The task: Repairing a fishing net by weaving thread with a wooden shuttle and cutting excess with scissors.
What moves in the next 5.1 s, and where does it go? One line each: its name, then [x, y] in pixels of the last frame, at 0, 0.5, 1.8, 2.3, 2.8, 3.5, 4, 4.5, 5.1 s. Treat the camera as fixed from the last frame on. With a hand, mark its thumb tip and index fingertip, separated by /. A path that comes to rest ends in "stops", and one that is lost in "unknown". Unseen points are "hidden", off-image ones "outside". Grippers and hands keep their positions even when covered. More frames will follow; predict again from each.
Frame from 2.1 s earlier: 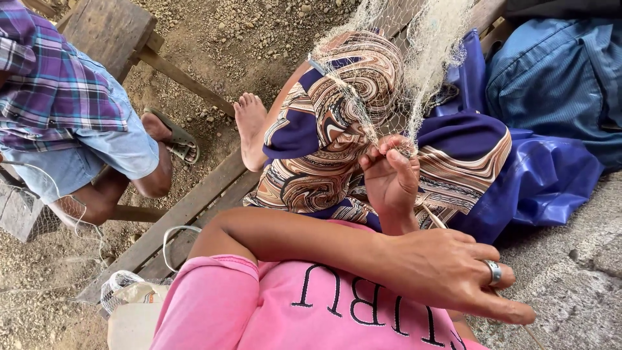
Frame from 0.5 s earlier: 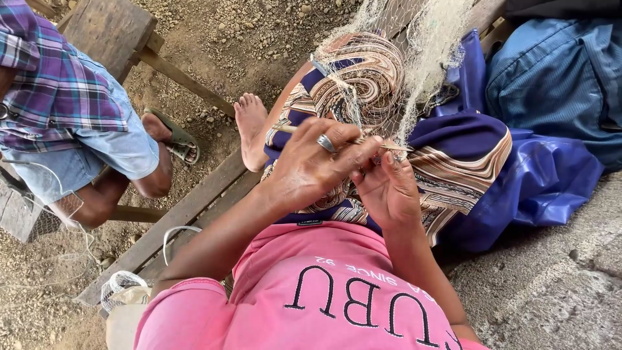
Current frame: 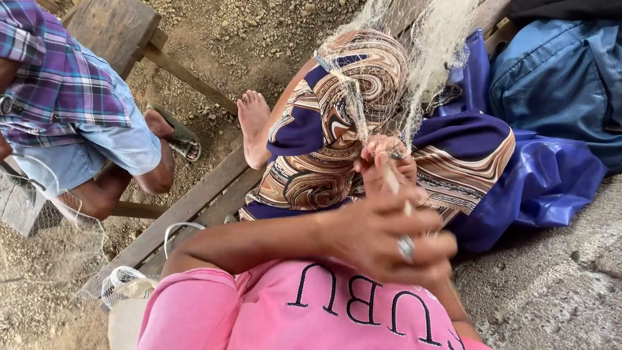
wooden netting shuttle: [398, 192] [437, 301] [493, 301] [338, 139] [319, 107] [366, 140] [368, 166] [373, 152] [372, 153]
left hand: [435, 261]/[436, 256] [423, 294]/[427, 290] [474, 293]/[503, 292] [359, 145]/[361, 139] [366, 125]/[365, 124] [378, 146]/[402, 152] [386, 181]/[405, 165] [366, 161]/[380, 130] [373, 163]/[391, 123]
right hand: [384, 155]/[383, 155] [383, 159]/[381, 157] [405, 149]/[393, 153] [403, 148]/[399, 144] [400, 146]/[394, 146] [398, 154]/[395, 146] [390, 153]/[395, 145] [394, 150]/[391, 144] [400, 149]/[399, 145]

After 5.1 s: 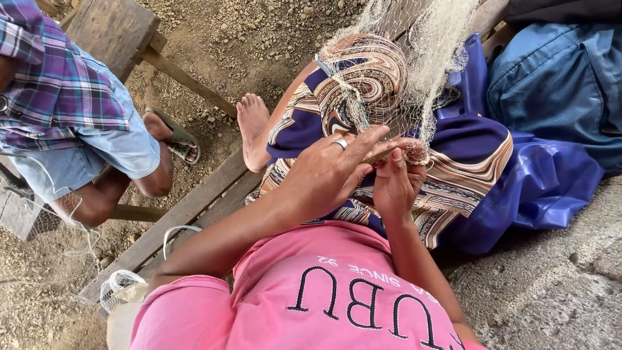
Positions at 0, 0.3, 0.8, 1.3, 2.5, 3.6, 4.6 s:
wooden netting shuttle: [371, 156] [370, 153] [373, 151] [374, 151] [420, 94] [567, 52] [468, 65]
white fishing net: [420, 73] [419, 72] [422, 72] [421, 73] [431, 64] [400, 21] [439, 19]
left hand: [372, 165]/[390, 125] [369, 164]/[384, 122] [371, 166]/[387, 126] [374, 162]/[390, 122] [411, 108]/[421, 104] [507, 80]/[538, 60] [421, 102]/[451, 73]
right hand: [399, 151]/[398, 146] [399, 150]/[396, 146] [402, 150]/[399, 148] [399, 155]/[399, 152] [400, 145]/[393, 145] [387, 156]/[402, 158] [388, 152]/[392, 141]

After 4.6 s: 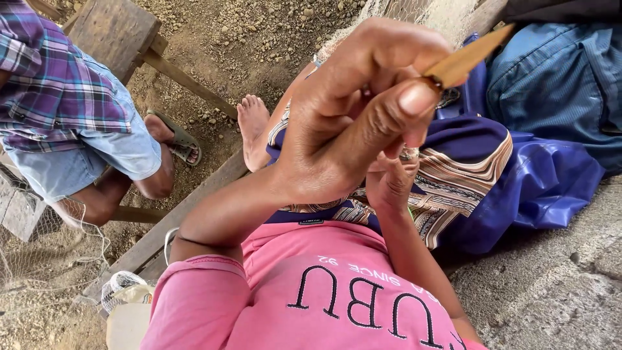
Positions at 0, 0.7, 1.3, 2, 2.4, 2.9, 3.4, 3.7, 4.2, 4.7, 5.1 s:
wooden netting shuttle: [462, 60] [385, 142] [384, 142] [372, 143] [463, 234] [467, 237] [462, 239] [452, 243] [447, 247] [430, 222] [374, 158]
white fishing net: [437, 17] [423, 74] [421, 74] [421, 72] [418, 75] [419, 73] [414, 77] [410, 78] [410, 79] [415, 77] [415, 78]
left hand: [415, 97]/[445, 69] [369, 148]/[387, 136] [373, 147]/[392, 139] [417, 161]/[432, 159] [522, 276]/[515, 287] [514, 262]/[509, 269] [502, 264]/[508, 267] [478, 257]/[498, 265] [462, 258]/[493, 269] [423, 225]/[447, 221] [361, 163]/[376, 150]
right hand: [387, 151]/[391, 140] [424, 143]/[413, 138] [422, 145]/[411, 140] [410, 149]/[398, 149] [408, 142]/[403, 138] [403, 141]/[400, 132] [385, 153]/[387, 149] [382, 155]/[389, 145] [392, 159]/[384, 155] [398, 148]/[392, 146] [400, 150]/[400, 146]

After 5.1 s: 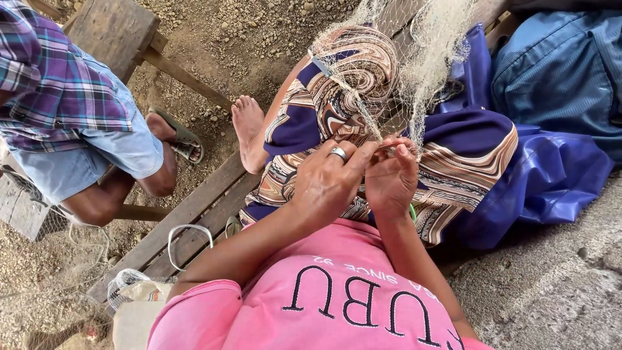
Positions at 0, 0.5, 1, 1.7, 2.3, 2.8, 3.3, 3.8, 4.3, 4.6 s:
wooden netting shuttle: [374, 156] [414, 255] [450, 266] [455, 269] [456, 282] [459, 285] [459, 269] [464, 268] [459, 268] [407, 200]
left hand: [361, 161]/[376, 148] [418, 258]/[434, 258] [446, 270]/[465, 267] [454, 271]/[465, 269] [450, 282]/[473, 281] [452, 285]/[472, 284] [455, 270]/[468, 269] [461, 266]/[473, 266] [457, 267]/[468, 266] [415, 209]/[436, 189]
right hand: [402, 147]/[401, 143] [403, 146]/[399, 143] [417, 138]/[410, 130] [414, 140]/[407, 127] [417, 138]/[395, 131] [407, 145]/[400, 141] [402, 139]/[401, 135] [398, 134]/[394, 132] [413, 138]/[411, 139] [414, 138]/[413, 140]

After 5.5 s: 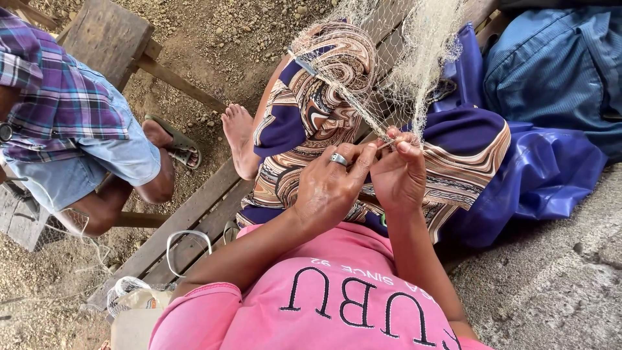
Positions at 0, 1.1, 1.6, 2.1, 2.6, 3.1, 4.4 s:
wooden netting shuttle: [374, 151] [388, 121] [317, 95] [326, 96] [342, 132] [324, 200] [334, 190]
white fishing net: [408, 68] [417, 54] [408, 66] [410, 67] [406, 65] [403, 65] [408, 64]
left hand: [357, 162]/[375, 146] [411, 117]/[411, 103] [370, 121]/[370, 127] [367, 136]/[369, 138] [380, 188]/[389, 191] [342, 204]/[359, 199] [371, 193]/[389, 179]
right hand: [405, 145]/[407, 142] [383, 142]/[392, 155] [392, 140]/[381, 132] [390, 141]/[388, 135] [388, 148]/[376, 145] [375, 155]/[376, 152] [390, 142]/[387, 137]

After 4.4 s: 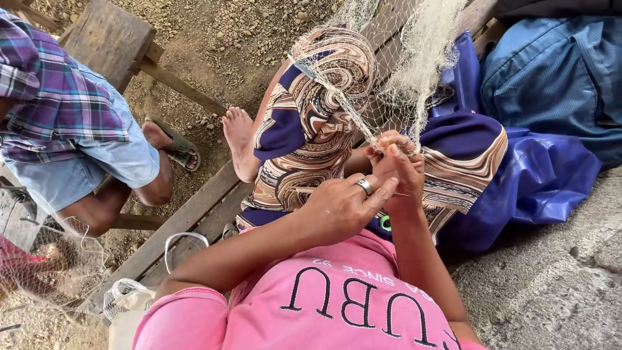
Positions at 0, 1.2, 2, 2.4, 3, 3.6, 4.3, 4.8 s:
wooden netting shuttle: [335, 192] [336, 192] [361, 143] [371, 149] [386, 150] [417, 199] [397, 213] [364, 157]
left hand: [371, 196]/[389, 182] [388, 192]/[399, 177] [366, 153]/[381, 136] [361, 152]/[379, 147] [403, 163]/[410, 145] [402, 220]/[439, 203] [390, 208]/[425, 200] [363, 160]/[378, 145]
right hand: [390, 147]/[387, 142] [411, 142]/[392, 138] [414, 145]/[401, 141] [411, 148]/[400, 144] [394, 152]/[387, 148] [399, 144]/[383, 144] [417, 145]/[389, 154] [392, 146]/[384, 139]

